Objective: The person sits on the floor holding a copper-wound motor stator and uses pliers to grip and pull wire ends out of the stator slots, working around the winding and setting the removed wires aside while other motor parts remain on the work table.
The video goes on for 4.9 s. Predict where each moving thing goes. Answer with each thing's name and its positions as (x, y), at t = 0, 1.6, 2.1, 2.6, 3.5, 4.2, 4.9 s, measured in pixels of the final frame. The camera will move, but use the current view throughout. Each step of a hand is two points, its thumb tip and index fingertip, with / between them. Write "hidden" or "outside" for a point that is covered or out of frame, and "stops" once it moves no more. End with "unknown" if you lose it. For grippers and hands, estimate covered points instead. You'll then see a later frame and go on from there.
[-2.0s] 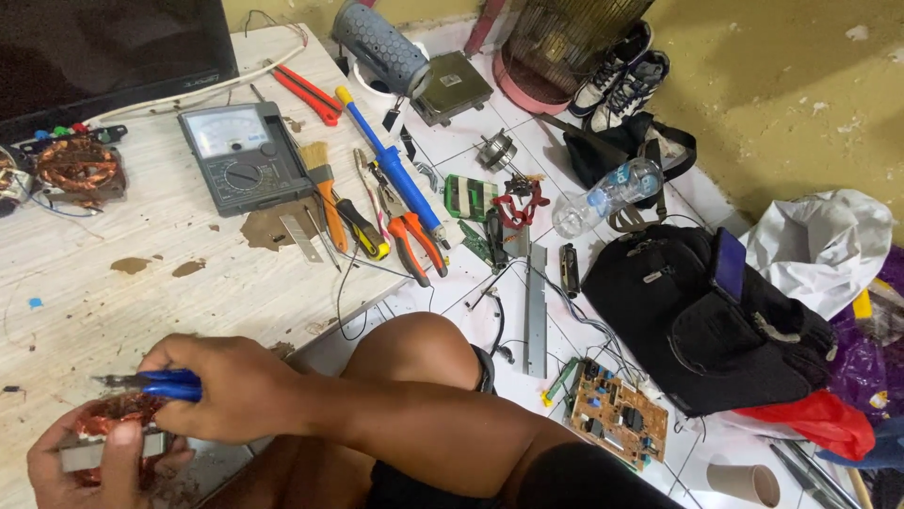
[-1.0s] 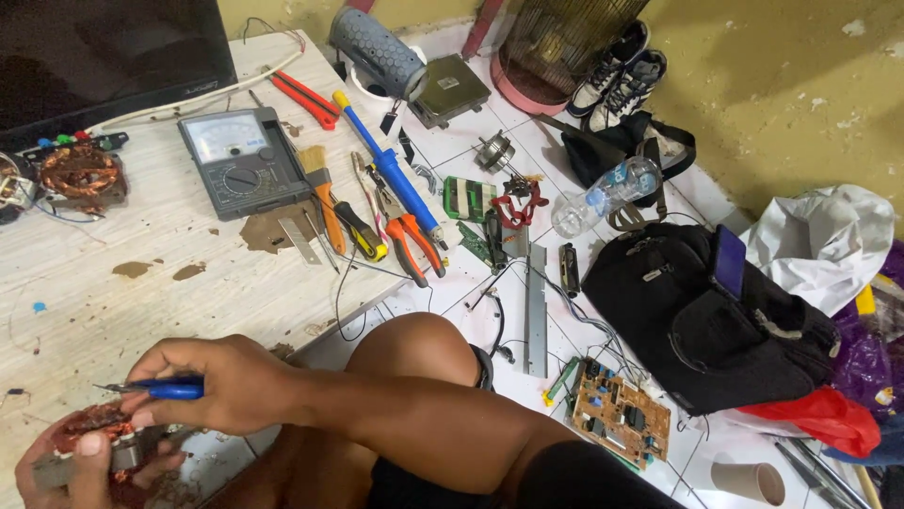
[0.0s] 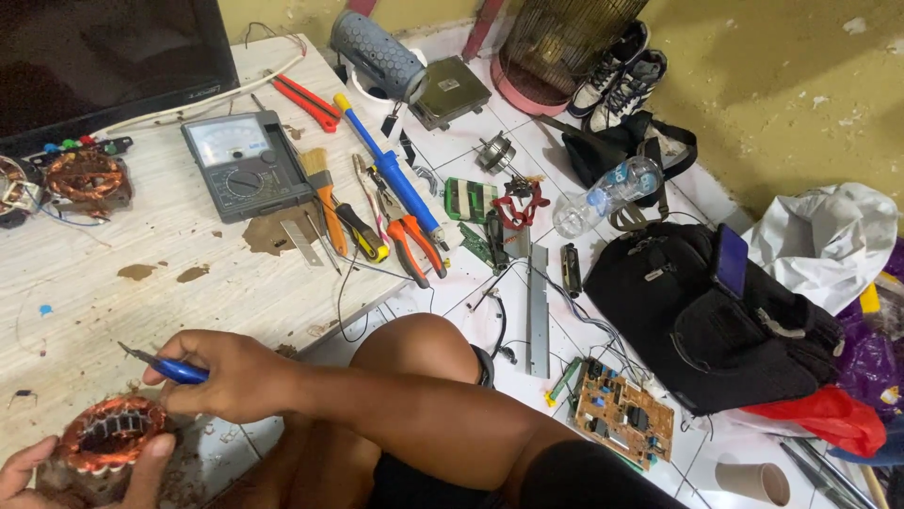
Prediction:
copper-wound motor stator: (113, 438) hidden (59, 453) (82, 447) (90, 437) (93, 445) (99, 448)
blue-handled cutting pliers: (169, 368) (172, 350) (193, 351) stops
right hand: (168, 407)/(154, 383) (177, 364)/(177, 322) (176, 356)/(183, 300) (218, 337)/(217, 302) (798, 275)/(787, 246) (754, 297)/(743, 269) (749, 293)/(734, 264)

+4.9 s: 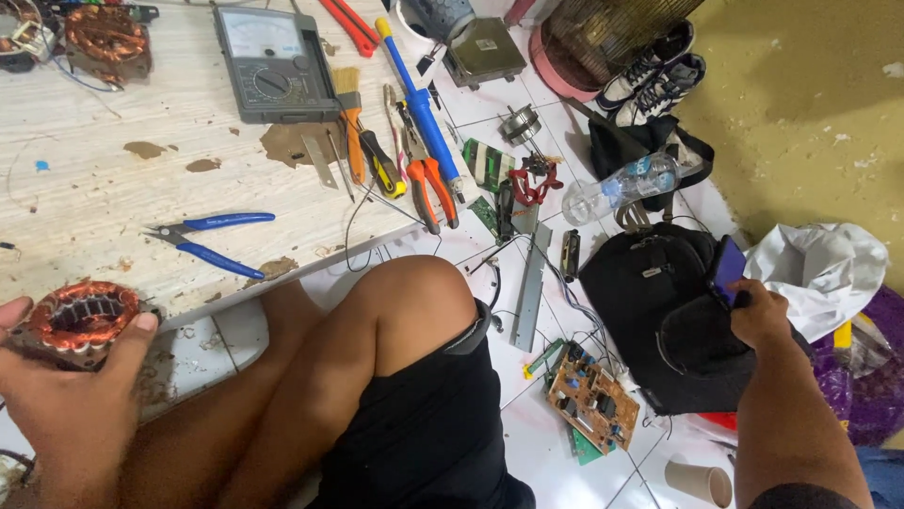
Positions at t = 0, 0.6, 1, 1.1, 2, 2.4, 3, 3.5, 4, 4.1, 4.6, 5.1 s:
smartphone with blue screen: (727, 271) (726, 272) (725, 272) (725, 271) (726, 271) (731, 268) (728, 269) (736, 275) (739, 276) (741, 276) (745, 286) (745, 286)
left hand: (135, 325)/(16, 303) (127, 326)/(94, 335) (122, 328)/(90, 343) (122, 328)/(92, 346) (120, 332)/(92, 349) (128, 330)/(11, 308) (136, 334)/(18, 311) (146, 331)/(26, 310) (146, 334)/(25, 312) (148, 334)/(28, 312) (137, 330)/(26, 305) (96, 326)/(29, 298)
right hand: (741, 318)/(734, 287) (749, 313)/(743, 287) (745, 316)/(736, 288) (744, 318)/(735, 288) (743, 306)/(753, 288) (713, 283)/(765, 294) (706, 281)/(754, 302) (711, 283)/(756, 311) (712, 280)/(758, 312) (711, 280)/(761, 313) (480, 199)/(512, 168) (273, 252)/(260, 208)

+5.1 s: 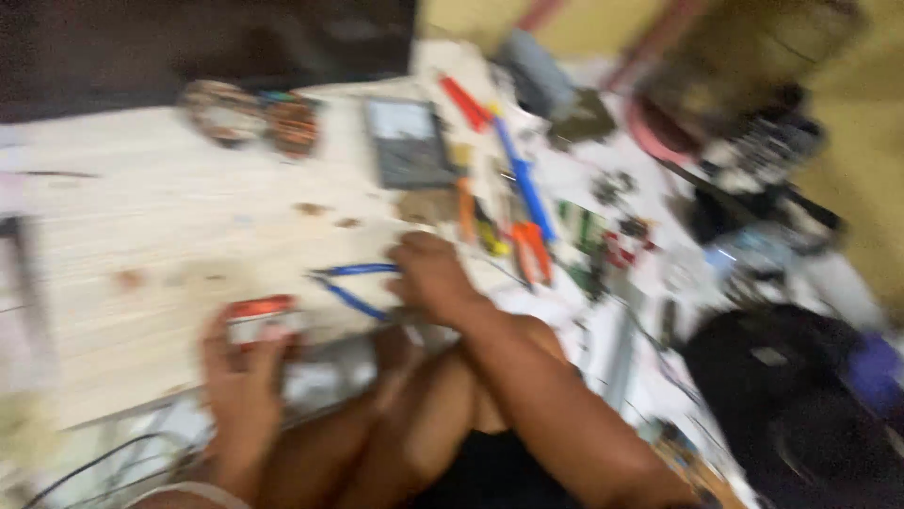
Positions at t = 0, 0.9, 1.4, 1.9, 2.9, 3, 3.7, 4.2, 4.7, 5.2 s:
copper-wound motor stator: (263, 322) (300, 323) (306, 322) (308, 326) (316, 343) (312, 342) (294, 331) (295, 328) (284, 336) (281, 331)
blue-handled cutting pliers: (350, 283) (365, 272) (361, 277) (351, 282) (349, 291) (345, 291) (369, 271) (361, 289) (352, 307) (351, 308)
left hand: (274, 336)/(234, 309) (300, 336)/(276, 304) (326, 357)/(275, 305) (325, 358)/(270, 307) (331, 378)/(286, 320) (329, 377)/(283, 319) (317, 357)/(274, 307) (289, 346)/(275, 304) (243, 331)/(277, 324) (253, 323)/(286, 313)
right hand: (395, 289)/(390, 252) (383, 289)/(369, 264) (349, 309)/(349, 290) (351, 313)/(339, 289) (348, 322)/(339, 308) (345, 323)/(338, 306) (372, 297)/(362, 279) (355, 304)/(346, 282) (343, 331)/(339, 298) (340, 331)/(336, 301)

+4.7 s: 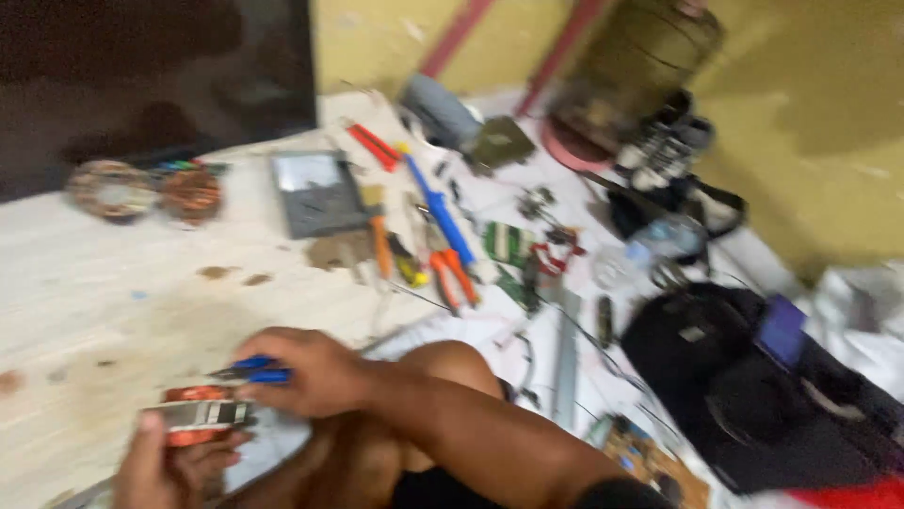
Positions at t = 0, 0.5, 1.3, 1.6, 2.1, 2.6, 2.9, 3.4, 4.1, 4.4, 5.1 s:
copper-wound motor stator: (201, 414) (196, 410) (225, 402) (228, 399) (207, 402) (212, 402) (209, 401) (210, 402) (190, 410) stops
blue-handled cutting pliers: (254, 372) (254, 373) (264, 364) (287, 351) (272, 362) (270, 369) (268, 368) (268, 371) (277, 350) (270, 369) (255, 377)
left hand: (148, 419)/(193, 403) (159, 408)/(202, 389) (185, 408)/(214, 396) (203, 410)/(230, 403) (167, 407)/(219, 398) (165, 408)/(220, 400) (163, 407)/(220, 398) (164, 407)/(219, 397) (143, 421)/(201, 392) (144, 423)/(203, 391) (149, 424)/(196, 396)
right hand: (251, 398)/(242, 365) (250, 399)/(242, 368) (263, 399)/(249, 361) (267, 379)/(261, 344) (259, 387)/(242, 349) (257, 396)/(238, 357) (255, 395)/(243, 358) (251, 395)/(246, 358) (259, 377)/(256, 340) (256, 397)/(242, 358) (252, 394)/(247, 371)

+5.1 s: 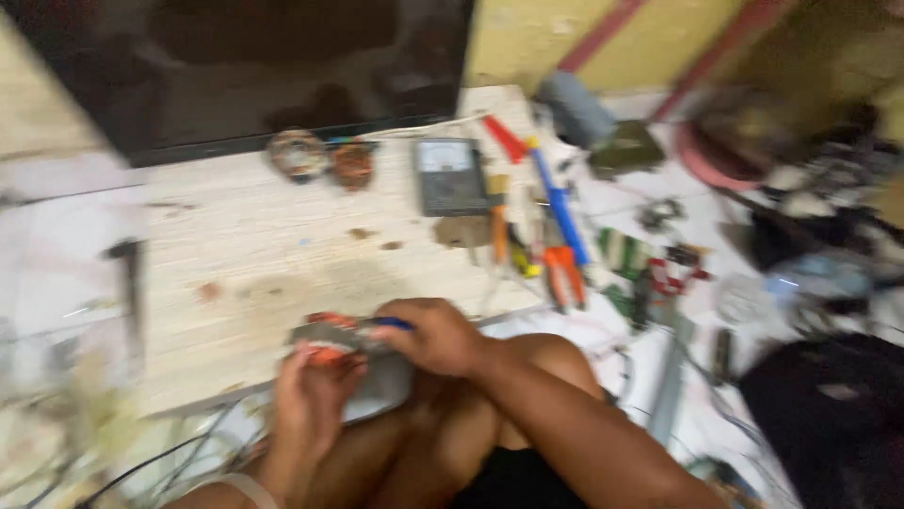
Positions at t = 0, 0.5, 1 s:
blue-handled cutting pliers: (384, 325) (399, 293) (436, 288)
left hand: (302, 343)/(335, 330) (314, 337)/(310, 314) (323, 339)/(307, 333)
right hand: (383, 338)/(380, 318) (392, 305)/(400, 291) (622, 242)/(680, 213)

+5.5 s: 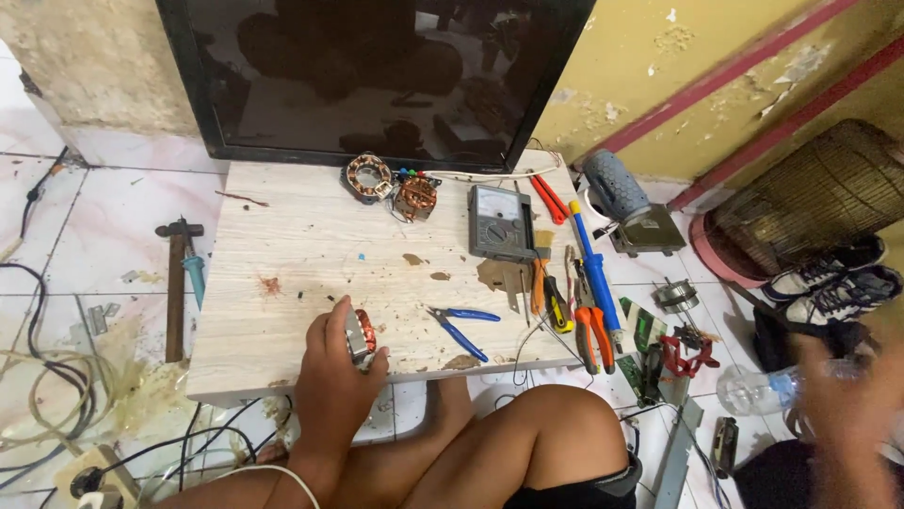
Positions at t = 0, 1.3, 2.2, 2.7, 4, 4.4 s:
copper-wound motor stator: (359, 336) (373, 338) (393, 349) (395, 350) (389, 352) (395, 357)
blue-handled cutting pliers: (460, 325) (470, 332) (450, 350) (446, 351) (440, 319) (453, 325)
left hand: (380, 357)/(346, 300) (371, 349)/(366, 317) (379, 342)/(384, 342) (387, 348)/(385, 346) (405, 384)/(381, 326) (417, 378)/(389, 327)
right hand: (762, 331)/(821, 316) (464, 343)/(463, 326) (438, 364)/(447, 324) (435, 363)/(442, 328) (438, 334)/(443, 308) (435, 346)/(426, 343)

